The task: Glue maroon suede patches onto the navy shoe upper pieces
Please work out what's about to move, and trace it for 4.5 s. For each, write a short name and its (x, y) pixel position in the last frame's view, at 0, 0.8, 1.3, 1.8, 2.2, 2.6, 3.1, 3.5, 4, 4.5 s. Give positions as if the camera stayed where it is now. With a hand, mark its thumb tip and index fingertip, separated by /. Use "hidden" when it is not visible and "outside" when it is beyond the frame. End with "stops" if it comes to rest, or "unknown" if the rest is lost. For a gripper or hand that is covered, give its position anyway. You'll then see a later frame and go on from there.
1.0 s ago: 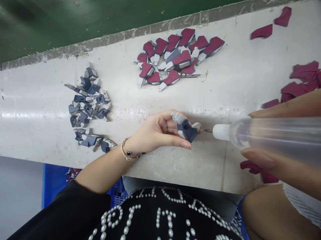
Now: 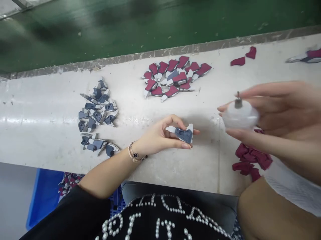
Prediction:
clear glue bottle with needle tip: (240, 117) (214, 132) (212, 113) (217, 110) stops
navy and grey shoe upper piece: (183, 134) (186, 138) (187, 140) (187, 140) (184, 134) (187, 134) (188, 135) (191, 138) (193, 144) (191, 143)
maroon suede patch: hidden hidden hidden hidden (230, 139) (189, 143) (190, 138) (194, 141) (195, 147) (193, 146)
left hand: (191, 149)/(183, 131) (194, 153)/(188, 135) (194, 155)/(188, 136) (194, 155)/(189, 136) (194, 143)/(183, 132) (194, 144)/(183, 133) (195, 148)/(190, 135) (196, 152)/(194, 139) (197, 157)/(196, 144) (197, 157)/(194, 144)
right hand: (225, 126)/(227, 97) (247, 127)/(248, 124) (208, 118)/(219, 115) (253, 133)/(257, 132) (232, 138)/(232, 139) (194, 140)/(196, 146) (193, 134)/(201, 142) (194, 145)/(202, 147) (195, 149)/(212, 156) (193, 139)/(211, 155)

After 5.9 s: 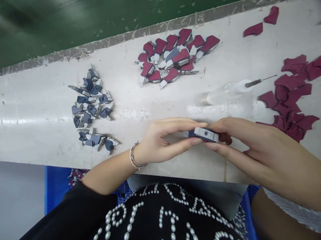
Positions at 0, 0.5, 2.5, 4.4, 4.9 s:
clear glue bottle with needle tip: (227, 92) (227, 92) (227, 92) (230, 85) (250, 101)
navy and grey shoe upper piece: (203, 135) (204, 136) (161, 58) stops
maroon suede patch: hidden (201, 141) (162, 55) stops
navy and grey shoe upper piece: hidden hidden hidden (170, 113) (189, 120)
left hand: (202, 145)/(216, 129) (205, 151)/(212, 133) (111, 57)/(115, 68) (164, 87)/(179, 101) (199, 137)/(196, 116)

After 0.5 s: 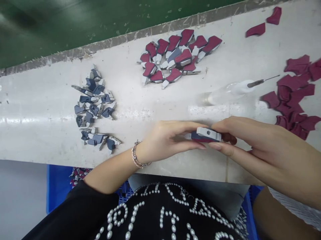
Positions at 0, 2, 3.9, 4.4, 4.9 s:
clear glue bottle with needle tip: (228, 92) (228, 92) (232, 85) (251, 100) (283, 125)
navy and grey shoe upper piece: (205, 135) (163, 58) stops
maroon suede patch: (203, 141) (163, 55) stops
navy and grey shoe upper piece: hidden hidden (172, 112) (190, 119) (197, 123)
left hand: (206, 150)/(213, 133) (113, 57)/(117, 68) (166, 87)/(181, 101) (201, 137)/(197, 116) (203, 139)/(201, 120)

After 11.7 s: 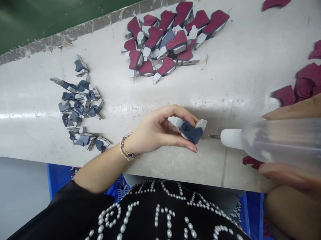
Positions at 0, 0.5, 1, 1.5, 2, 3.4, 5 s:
clear glue bottle with needle tip: hidden hidden (254, 86) (224, 92) stops
navy and grey shoe upper piece: (191, 131) (189, 131) (189, 134) (188, 134) (193, 122) (192, 123) (197, 133)
maroon suede patch: hidden hidden hidden (270, 129) (251, 130) (195, 127) (199, 139)
left hand: (197, 156)/(193, 126) (195, 154)/(191, 127) (196, 158)/(192, 131) (198, 156)/(191, 129) (197, 138)/(192, 118) (196, 139)/(194, 123) (199, 150)/(192, 130)

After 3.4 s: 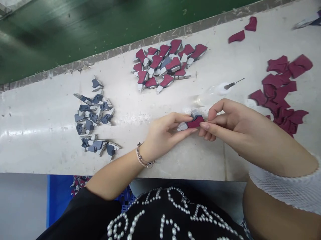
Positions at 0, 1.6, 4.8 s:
navy and grey shoe upper piece: (192, 121) (197, 128) hidden
maroon suede patch: (195, 123) (199, 131) hidden
left hand: (197, 134)/(193, 120) (200, 142)/(192, 126) (97, 61)/(96, 60)
right hand: (198, 122)/(208, 122) (206, 134)/(191, 122) (194, 105)/(199, 84)

